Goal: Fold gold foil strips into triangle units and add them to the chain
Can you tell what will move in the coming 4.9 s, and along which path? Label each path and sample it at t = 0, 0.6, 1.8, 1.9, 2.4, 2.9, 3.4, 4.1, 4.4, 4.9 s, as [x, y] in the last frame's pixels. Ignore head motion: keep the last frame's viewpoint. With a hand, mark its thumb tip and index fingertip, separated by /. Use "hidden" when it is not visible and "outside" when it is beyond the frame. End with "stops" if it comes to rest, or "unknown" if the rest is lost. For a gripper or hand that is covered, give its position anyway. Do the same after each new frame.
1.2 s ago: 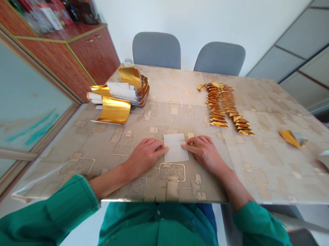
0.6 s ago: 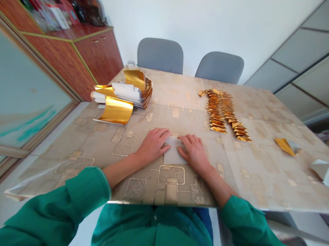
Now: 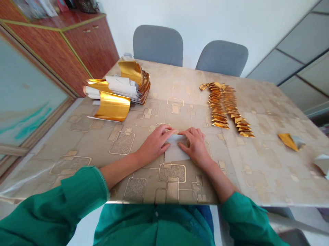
small gold foil sheet with white back: [176, 147] [176, 149] [179, 145] [178, 144] [178, 146] [179, 146] [180, 143] [181, 142] stops
left hand: [168, 142]/[177, 131] [171, 146]/[174, 145] [165, 151]/[177, 153] [165, 150]/[177, 152] [166, 159]/[176, 157] [165, 151]/[174, 143] [176, 150]/[178, 152] [181, 153]/[179, 151] [180, 149]/[178, 149] [181, 148]/[178, 147]
right hand: [180, 142]/[178, 135] [185, 145]/[177, 142] [187, 143]/[178, 140] [187, 143]/[178, 139] [178, 147]/[178, 140] [178, 147]/[178, 140] [181, 145]/[180, 147] [183, 153]/[182, 151] [184, 154]/[185, 153] [185, 150]/[187, 152]

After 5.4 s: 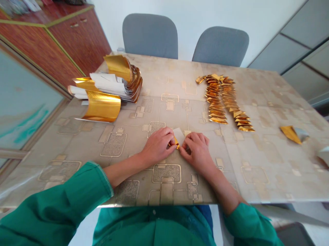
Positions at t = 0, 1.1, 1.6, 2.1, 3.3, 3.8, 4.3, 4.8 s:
left hand: [175, 145]/[172, 146] [170, 142]/[173, 142] [170, 143]/[168, 142] [176, 152]/[177, 149] [174, 150]/[176, 148] [170, 141]/[170, 142] [167, 157]/[173, 150] [168, 159]/[174, 149]
right hand: [181, 147]/[184, 150] [181, 147]/[182, 147] [181, 146]/[182, 147] [183, 147]/[182, 146] [181, 146]/[182, 145] [181, 149]/[180, 144] [178, 148]/[178, 148] [175, 145]/[177, 146]

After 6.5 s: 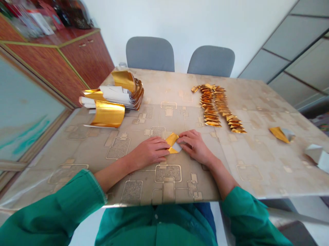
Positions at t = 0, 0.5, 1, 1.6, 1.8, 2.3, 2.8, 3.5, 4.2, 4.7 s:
left hand: [168, 158]/[170, 154] [167, 150]/[171, 150] [171, 153]/[170, 150] [168, 151]/[169, 151] [167, 148]/[168, 148] [170, 150]/[168, 149] [171, 154]/[169, 151] [174, 150]/[173, 150] [172, 153]/[175, 151] [172, 153]/[177, 151]
right hand: [181, 144]/[177, 144] [181, 142]/[182, 144] [177, 148]/[175, 147] [176, 155]/[174, 146] [177, 155]/[174, 146] [177, 151]/[176, 147] [180, 151]/[179, 152] [178, 149]/[180, 151] [179, 147]/[177, 146] [180, 146]/[179, 147]

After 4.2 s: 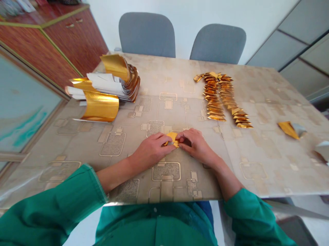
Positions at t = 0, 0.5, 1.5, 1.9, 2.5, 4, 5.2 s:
left hand: [170, 149]/[174, 147] [171, 150]/[177, 148] [171, 166]/[176, 149] [165, 170]/[173, 152] [174, 147]/[172, 146] [168, 141]/[166, 142] [164, 159]/[168, 150]
right hand: [178, 143]/[177, 142] [179, 142]/[179, 143] [177, 143]/[178, 144] [178, 143]/[178, 143] [179, 140]/[180, 139] [178, 146]/[171, 141] [176, 150]/[172, 149]

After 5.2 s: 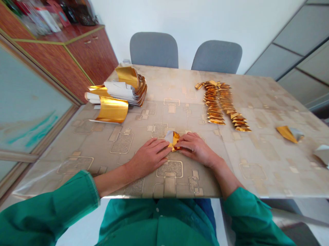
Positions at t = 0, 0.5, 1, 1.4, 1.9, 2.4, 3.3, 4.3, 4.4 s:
left hand: [167, 158]/[172, 150] [168, 163]/[174, 151] [169, 163]/[174, 150] [170, 162]/[176, 150] [169, 161]/[175, 151] [168, 162]/[174, 151] [167, 157]/[171, 151] [170, 148]/[171, 147] [169, 146]/[170, 146]
right hand: [178, 150]/[175, 149] [177, 147]/[176, 148] [176, 144]/[178, 146] [176, 143]/[178, 146] [179, 142]/[184, 136] [183, 142]/[181, 140] [177, 146]/[178, 144] [181, 146]/[177, 145] [182, 146]/[177, 145]

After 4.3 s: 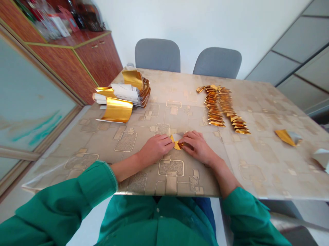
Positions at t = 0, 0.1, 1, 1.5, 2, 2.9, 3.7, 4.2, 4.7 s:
left hand: [171, 147]/[172, 146] [171, 146]/[171, 146] [171, 144]/[169, 145] [171, 143]/[170, 143] [168, 140]/[168, 138] [171, 141]/[173, 141] [167, 141]/[172, 141] [167, 148]/[174, 144] [170, 146]/[175, 142]
right hand: [182, 146]/[178, 145] [183, 146]/[179, 145] [182, 143]/[181, 143] [181, 143]/[180, 143] [181, 139]/[179, 138] [183, 138]/[183, 140] [182, 140]/[181, 140] [178, 140]/[180, 140] [179, 140]/[177, 137]

